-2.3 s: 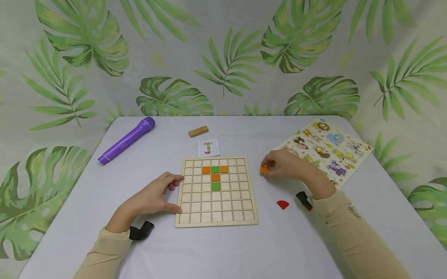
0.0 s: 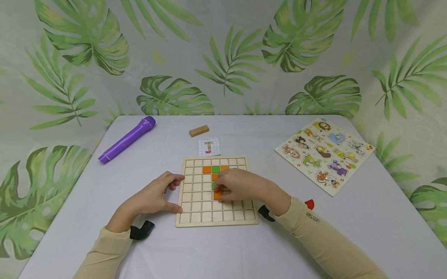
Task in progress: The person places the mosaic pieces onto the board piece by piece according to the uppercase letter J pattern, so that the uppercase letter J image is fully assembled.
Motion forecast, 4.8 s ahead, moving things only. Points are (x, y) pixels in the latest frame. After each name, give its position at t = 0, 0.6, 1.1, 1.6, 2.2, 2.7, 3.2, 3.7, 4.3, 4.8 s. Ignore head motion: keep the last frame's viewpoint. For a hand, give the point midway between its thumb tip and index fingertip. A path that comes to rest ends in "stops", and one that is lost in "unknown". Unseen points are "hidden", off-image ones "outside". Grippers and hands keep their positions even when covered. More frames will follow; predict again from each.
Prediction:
red quarter-circle tile: (283, 204) (283, 204) (283, 204) (283, 204) (283, 204) (282, 204) (281, 203) (285, 207) (280, 206) (270, 206)
right hand: (221, 196) (220, 197) (221, 198) (246, 192) (275, 196) (280, 203) (281, 205) (284, 203) (281, 209) (270, 208)

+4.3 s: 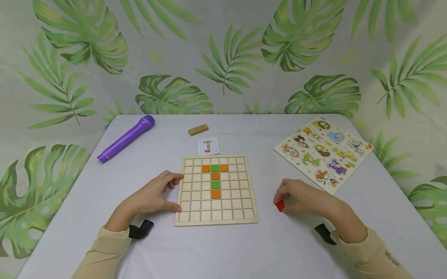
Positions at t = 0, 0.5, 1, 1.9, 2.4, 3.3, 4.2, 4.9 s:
red quarter-circle tile: (279, 205) (269, 205) (249, 202) (225, 204) (218, 204) stops
right hand: (280, 208) (270, 207) (249, 204) (225, 204) (220, 204) (220, 204) (278, 197) (306, 203)

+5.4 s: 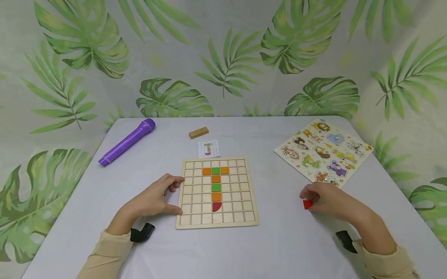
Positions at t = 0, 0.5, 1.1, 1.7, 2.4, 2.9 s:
red quarter-circle tile: (307, 204) (292, 202) (277, 195) (261, 193) (222, 198) (207, 204)
right hand: (307, 205) (293, 204) (280, 198) (264, 196) (225, 200) (212, 208)

